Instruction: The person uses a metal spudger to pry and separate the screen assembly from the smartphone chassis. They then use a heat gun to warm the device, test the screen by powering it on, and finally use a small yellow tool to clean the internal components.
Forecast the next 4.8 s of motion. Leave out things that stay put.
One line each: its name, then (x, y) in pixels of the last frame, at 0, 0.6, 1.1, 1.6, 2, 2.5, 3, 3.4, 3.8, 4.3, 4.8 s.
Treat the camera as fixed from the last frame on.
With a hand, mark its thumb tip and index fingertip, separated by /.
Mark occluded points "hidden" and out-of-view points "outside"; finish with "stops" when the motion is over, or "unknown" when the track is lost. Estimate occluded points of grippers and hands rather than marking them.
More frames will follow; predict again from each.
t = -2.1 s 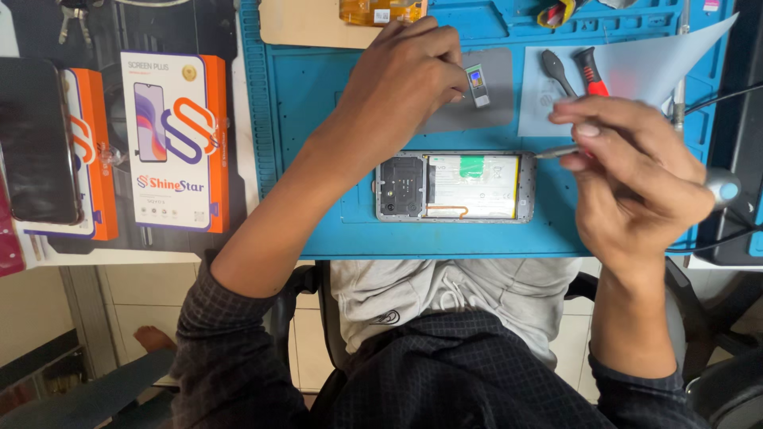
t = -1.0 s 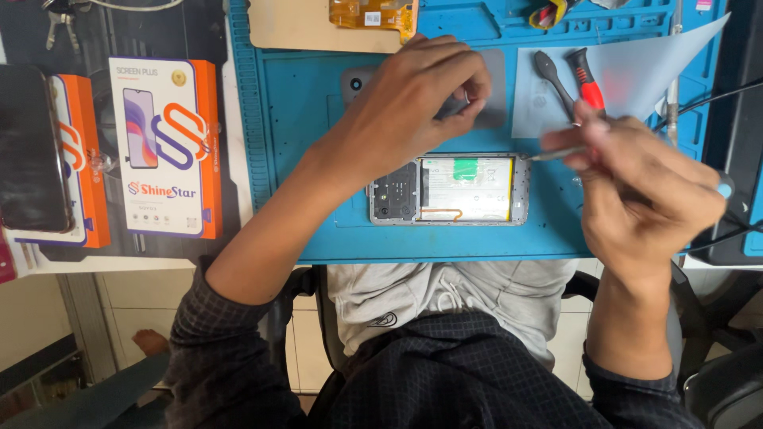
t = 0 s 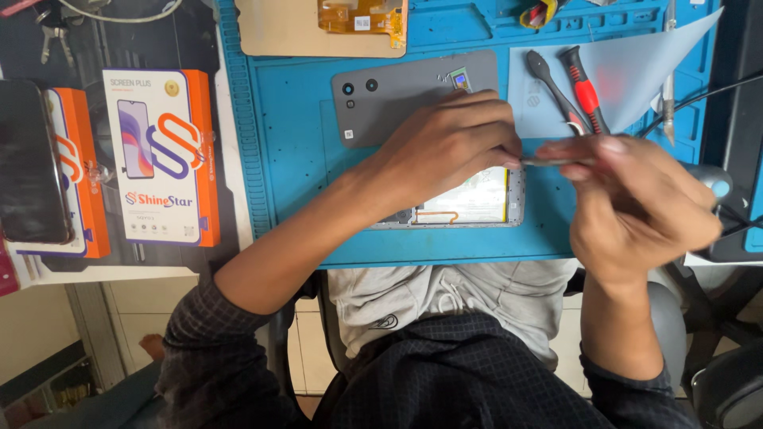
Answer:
silver precision screwdriver with red cap: (572, 161) (608, 169) (608, 158) (569, 161) (554, 169) (548, 173) (548, 172) (557, 165) (554, 173) (557, 161) (585, 166)
left hand: (513, 168)/(505, 153) (521, 171)/(513, 153) (521, 173)/(515, 159) (491, 125)/(499, 116) (455, 80)/(455, 72) (449, 105)/(449, 102) (462, 89)/(457, 92) (499, 121)/(493, 118) (508, 155)/(495, 136) (515, 169)/(504, 155) (514, 176)/(503, 160)
right hand: (589, 149)/(598, 129) (630, 159)/(707, 143) (604, 155)/(677, 132) (557, 154)/(595, 124) (583, 170)/(576, 141) (544, 167)/(556, 149) (552, 161)/(554, 154) (570, 160)/(578, 138) (556, 162)/(570, 147) (556, 163)/(575, 136) (593, 152)/(645, 129)

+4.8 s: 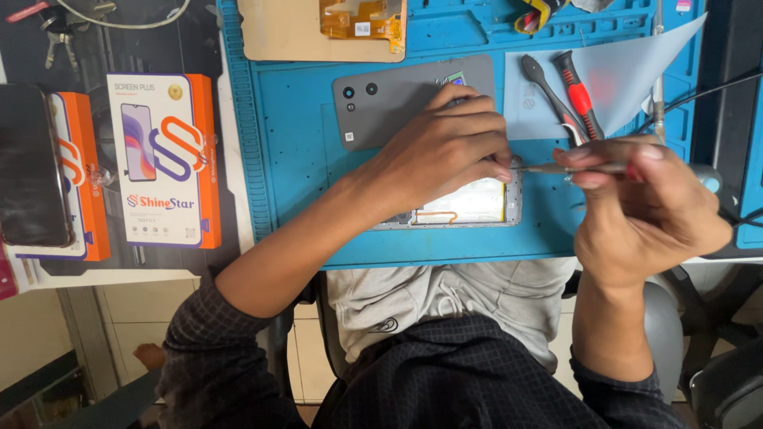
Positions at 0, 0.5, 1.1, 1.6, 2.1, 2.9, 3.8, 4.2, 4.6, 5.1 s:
silver precision screwdriver with red cap: (576, 169) (591, 168) (575, 163) (567, 160) (558, 164) (551, 173) (543, 176) (575, 174) (577, 174) (556, 162)
left hand: (507, 180)/(497, 165) (518, 184)/(509, 164) (524, 182)/(521, 163) (507, 167)/(510, 166) (509, 171)/(515, 171) (501, 171)/(506, 172) (499, 166)/(505, 165) (512, 186)/(516, 174) (515, 184)/(512, 176) (501, 169)/(512, 175)
right hand: (583, 155)/(631, 133) (597, 163)/(659, 140) (592, 151)/(601, 126) (581, 150)/(591, 126) (576, 150)/(580, 133) (572, 163)/(558, 154) (561, 166)/(552, 159) (596, 163)/(596, 149) (597, 159)/(601, 144) (578, 151)/(570, 132)

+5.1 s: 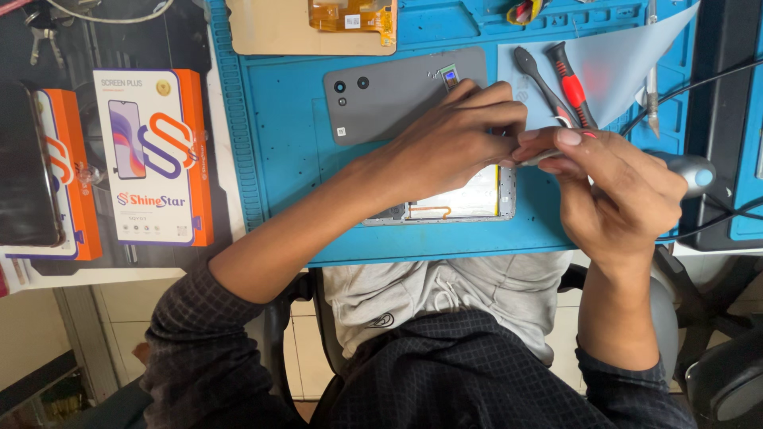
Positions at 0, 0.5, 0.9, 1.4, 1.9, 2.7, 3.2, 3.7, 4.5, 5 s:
silver precision screwdriver with red cap: (550, 154) (544, 156) (555, 157) (554, 167) (553, 164) (555, 157) (556, 157) (582, 160) (560, 168) (542, 180)
left hand: (495, 162)/(507, 168) (501, 153)/(509, 155) (415, 65)/(418, 55) (432, 75)/(429, 66) (425, 73)/(417, 71) (502, 172)/(520, 137) (509, 169)/(533, 124) (514, 172)/(539, 129) (512, 181)/(525, 154) (510, 174)/(526, 151)
right hand: (572, 142)/(563, 122) (553, 147)/(555, 133) (575, 153)/(573, 138) (553, 159)/(575, 140) (561, 158)/(566, 147) (555, 164)/(581, 137) (572, 152)/(585, 129) (605, 154)/(646, 129) (562, 151)/(585, 133) (538, 176)/(558, 164)

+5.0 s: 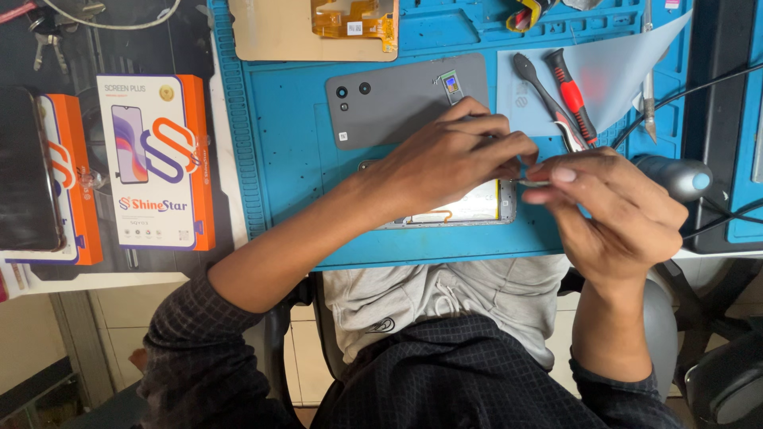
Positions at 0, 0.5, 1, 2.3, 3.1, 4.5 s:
silver precision screwdriver with red cap: (541, 182) (558, 171) (550, 185) (597, 165) (610, 168) (589, 162)
left hand: (510, 177)/(525, 154) (448, 75)/(436, 69) (434, 80)/(430, 76) (481, 137)/(468, 127) (511, 175)/(504, 150) (513, 184)/(520, 176)
right hand: (538, 179)/(557, 167) (560, 169)/(576, 149) (533, 189)/(567, 166) (609, 160)/(654, 134) (619, 169)/(728, 142) (587, 146)/(651, 111)

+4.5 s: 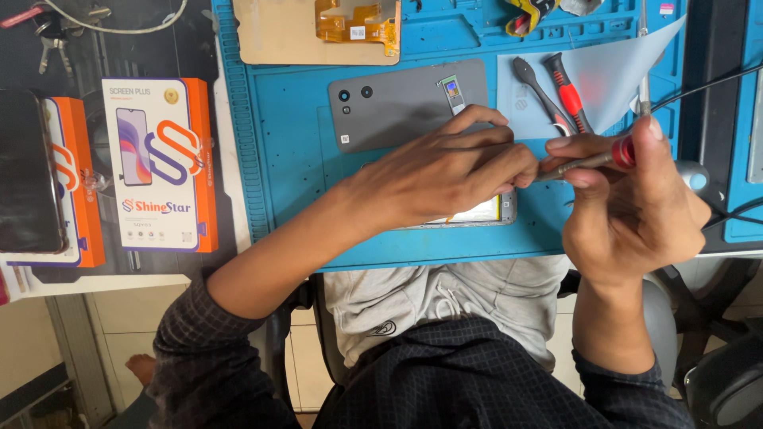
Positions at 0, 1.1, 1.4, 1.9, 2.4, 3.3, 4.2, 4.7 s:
silver precision screwdriver with red cap: (585, 163) (582, 171) (583, 175) (559, 175) (580, 184) (548, 180) (536, 199) (543, 184)
left hand: (510, 186)/(517, 178) (508, 183)/(512, 148) (508, 184)/(514, 141) (507, 179)/(519, 142) (511, 186)/(513, 143) (505, 177)/(526, 153) (426, 92)/(424, 78) (438, 91)/(432, 83)
right hand: (583, 149)/(644, 113) (588, 168)/(661, 138) (590, 171)/(667, 149) (554, 160)/(609, 139) (559, 168)/(630, 152) (542, 170)/(573, 153) (550, 186)/(550, 187) (554, 175)/(569, 162)

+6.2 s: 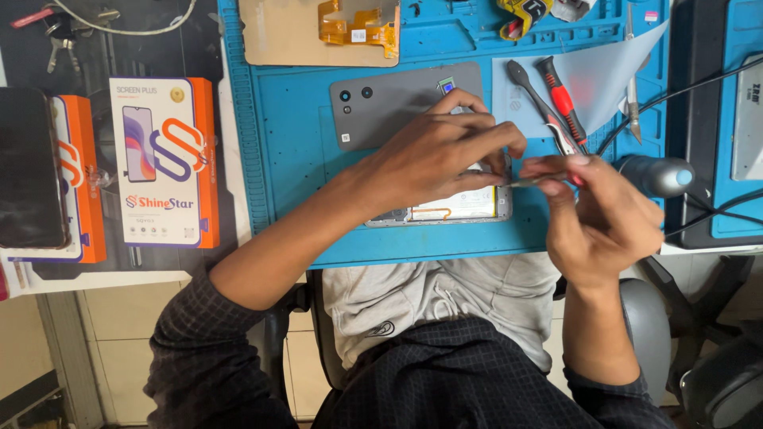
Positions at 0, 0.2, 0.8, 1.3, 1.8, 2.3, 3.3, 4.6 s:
silver precision screwdriver with red cap: (545, 179) (583, 178) (571, 181) (577, 181) (592, 187) (558, 181) (537, 204) (541, 193)
left hand: (498, 187)/(511, 154) (503, 191)/(519, 159) (503, 193)/(522, 162) (509, 194)/(522, 163) (510, 191)/(524, 162) (505, 198)/(524, 158) (435, 92)/(431, 75) (487, 142)/(477, 131)
right hand: (554, 171)/(577, 152) (595, 178)/(653, 151) (582, 170)/(633, 144) (587, 168)/(637, 156) (601, 181)/(665, 165) (557, 172)/(588, 147) (533, 198)/(553, 184) (545, 182)/(571, 168)

